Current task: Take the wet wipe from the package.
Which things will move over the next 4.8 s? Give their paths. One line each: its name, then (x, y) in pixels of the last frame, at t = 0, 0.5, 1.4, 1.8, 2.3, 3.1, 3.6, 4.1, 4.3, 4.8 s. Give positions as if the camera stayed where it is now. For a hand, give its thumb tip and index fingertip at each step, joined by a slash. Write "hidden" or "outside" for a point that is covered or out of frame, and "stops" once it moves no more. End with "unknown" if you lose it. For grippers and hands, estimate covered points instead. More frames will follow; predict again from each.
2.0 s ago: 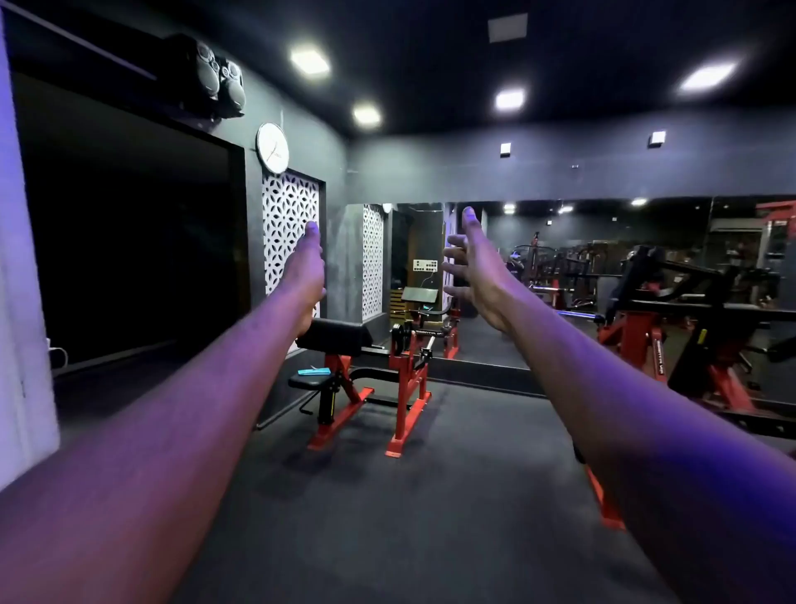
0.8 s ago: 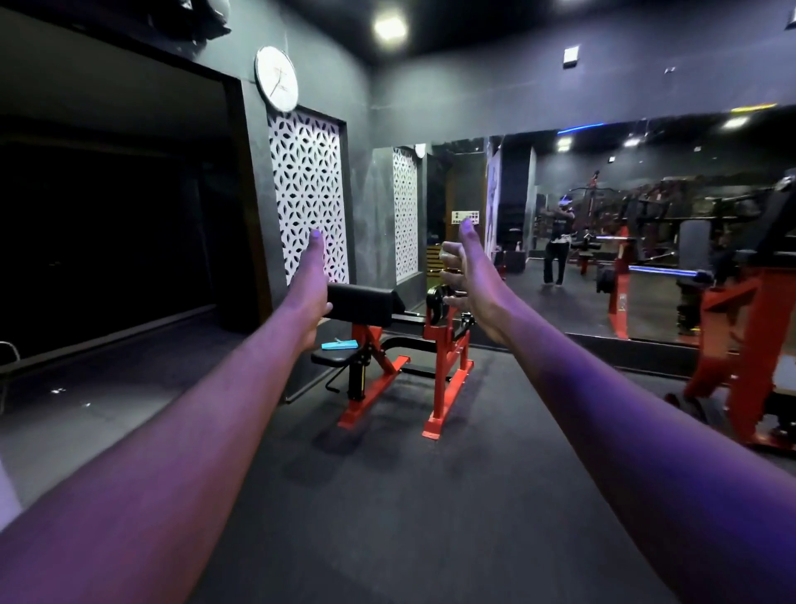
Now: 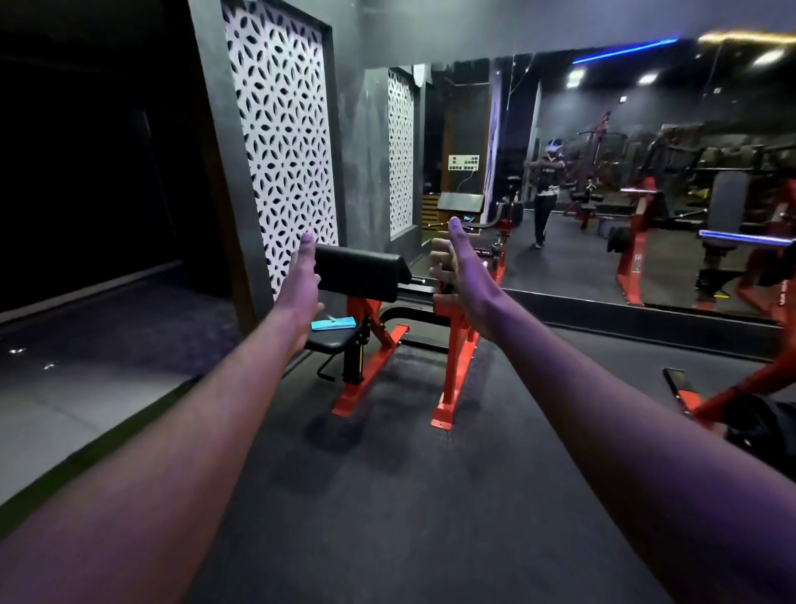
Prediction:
crumpled white wet wipe: hidden hidden hidden hidden hidden hidden (332, 314) (330, 299) (333, 293) (346, 281)
left hand: (305, 234)/(313, 241) (305, 220)/(306, 227) (317, 288)/(318, 293) (324, 296)/(322, 299) (326, 311)/(325, 314) (333, 321)/(333, 323) (328, 315)/(329, 314) (326, 300)/(326, 298) (325, 293)/(328, 291) (344, 284)/(343, 283)
right hand: (454, 219)/(431, 242) (402, 216)/(391, 232) (355, 273)/(350, 279) (340, 291)/(344, 294) (333, 302)/(338, 304) (335, 317)/(338, 320) (333, 313)/(340, 322) (326, 299)/(328, 302) (330, 297)/(330, 297) (345, 281)/(347, 280)

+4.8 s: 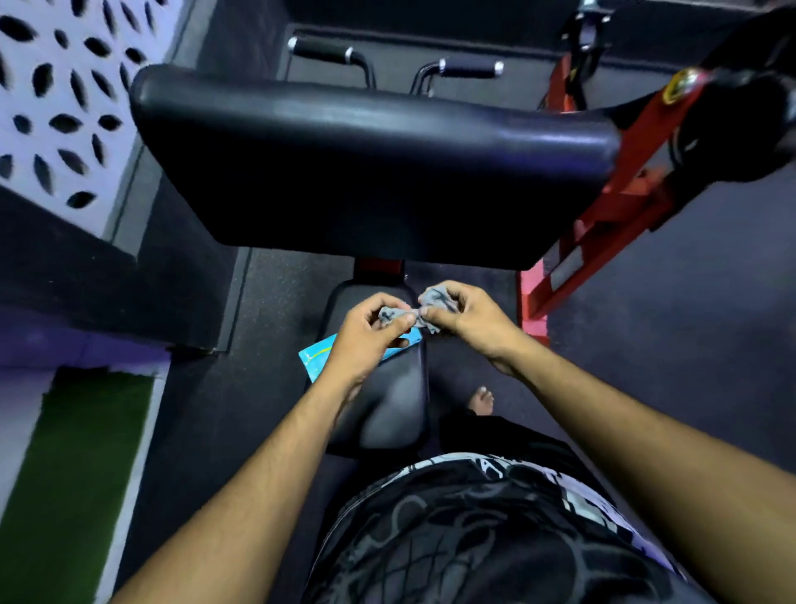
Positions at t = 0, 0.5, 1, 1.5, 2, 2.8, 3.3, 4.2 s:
crumpled white wet wipe: (420, 310) (606, 314) outside outside outside outside outside outside
left hand: (412, 320)/(409, 316) (631, 313)/(624, 290) outside outside outside outside outside outside
right hand: (420, 314)/(422, 306) (615, 324)/(622, 290) outside outside outside outside outside outside

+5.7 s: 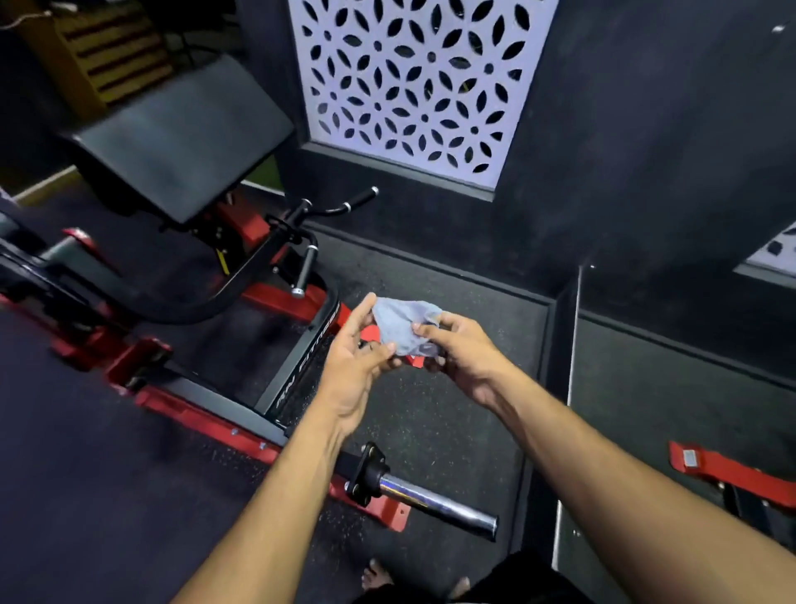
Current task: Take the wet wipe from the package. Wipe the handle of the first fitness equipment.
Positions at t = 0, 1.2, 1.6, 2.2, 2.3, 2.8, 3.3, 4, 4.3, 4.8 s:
crumpled white wet wipe: (405, 326) (393, 238) (435, 207) (391, 188) (387, 191) (356, 203) (361, 201) (367, 202) (370, 202) (374, 203)
left hand: (397, 350)/(380, 301) (391, 240)/(380, 229) (427, 224)/(419, 217) (357, 210)/(347, 191) (356, 218)/(348, 204) (353, 213)/(347, 214) stops
right hand: (409, 327)/(413, 327) (391, 225)/(377, 239) (440, 194)/(432, 200) (388, 190)/(392, 189) (386, 192)/(392, 193) (358, 205)/(350, 195) (360, 199)/(358, 198) (360, 191)/(368, 199) (354, 193)/(367, 200) (357, 197)/(368, 204)

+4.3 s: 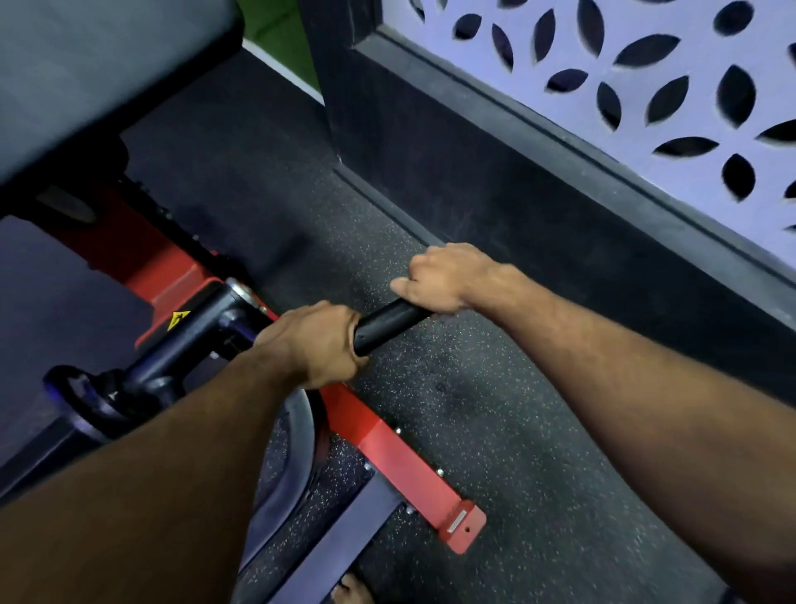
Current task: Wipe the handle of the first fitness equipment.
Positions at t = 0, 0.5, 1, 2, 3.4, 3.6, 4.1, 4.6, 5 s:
crumpled white wet wipe: (435, 314) (449, 313) (464, 315) hidden hidden (391, 317) (399, 300) (405, 302) (392, 318)
right hand: (394, 275)/(432, 298) (404, 283)/(432, 306) (481, 301)/(454, 308) (420, 277)/(426, 286) (411, 279)/(422, 294) (394, 314)/(395, 300) (400, 296)/(397, 286) (401, 308)/(400, 279) (399, 322)/(394, 309)

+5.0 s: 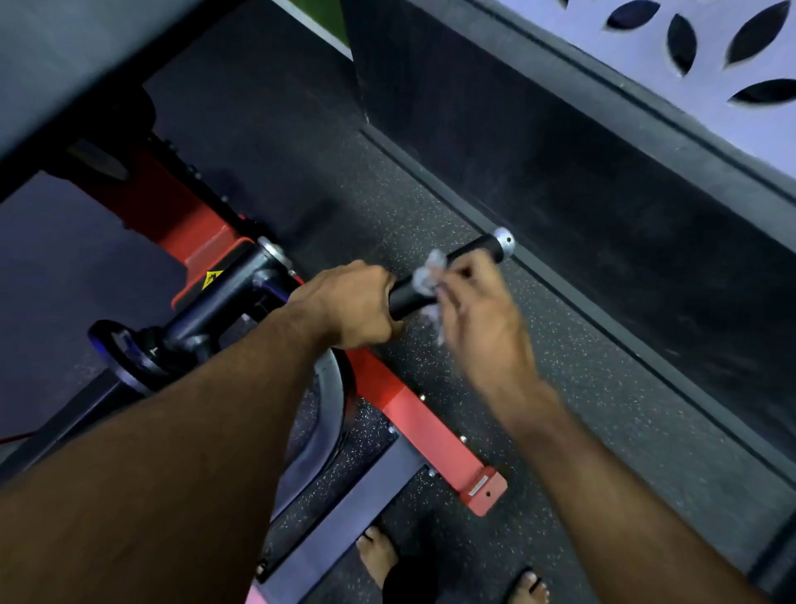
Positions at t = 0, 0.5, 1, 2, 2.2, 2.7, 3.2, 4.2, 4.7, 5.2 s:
crumpled white wet wipe: (430, 281) (426, 274) (394, 280) (453, 285) (477, 272) (449, 298) (426, 308) (458, 289) (452, 287) (484, 272)
left hand: (398, 320)/(376, 310) (412, 316)/(392, 281) (401, 306)/(382, 290) (404, 268)/(377, 309) (408, 266)/(372, 308) (407, 266)/(429, 242) (406, 266)/(424, 255) (406, 265)/(423, 246) stops
right hand: (438, 286)/(432, 273) (426, 273)/(423, 257) (385, 318)/(378, 311) (455, 291)/(453, 276) (466, 285)/(481, 263) (443, 303)/(444, 287) (417, 315)/(407, 305) (465, 282)/(458, 270) (449, 304)/(437, 277) (478, 281)/(481, 256)

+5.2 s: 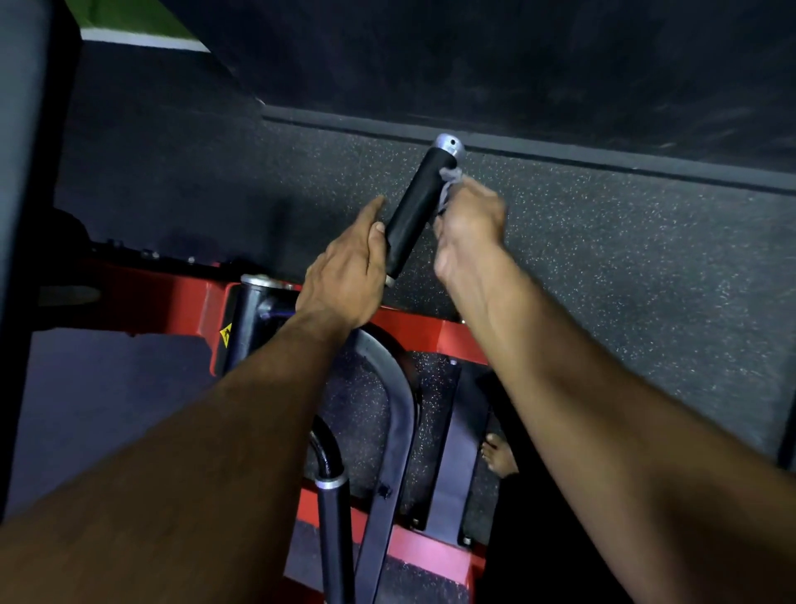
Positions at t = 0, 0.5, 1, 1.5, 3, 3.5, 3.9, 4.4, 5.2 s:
crumpled white wet wipe: (448, 186) (396, 289) (461, 164) (397, 241) (405, 229) (392, 245) (441, 206) (400, 257) (438, 200)
left hand: (376, 225)/(380, 195) (377, 226)/(373, 177) (377, 224)/(373, 176) (380, 224)/(372, 171) (359, 249)/(380, 233) (362, 250)/(380, 241) (357, 256)/(372, 249) (360, 255)/(371, 203) (361, 254)/(372, 185)
right hand: (447, 197)/(436, 173) (398, 282)/(387, 266) (449, 181)/(439, 166) (389, 287)/(405, 242) (412, 250)/(394, 220) (399, 271)/(389, 236) (453, 193)/(441, 191) (424, 224)/(381, 237) (445, 205)/(437, 187)

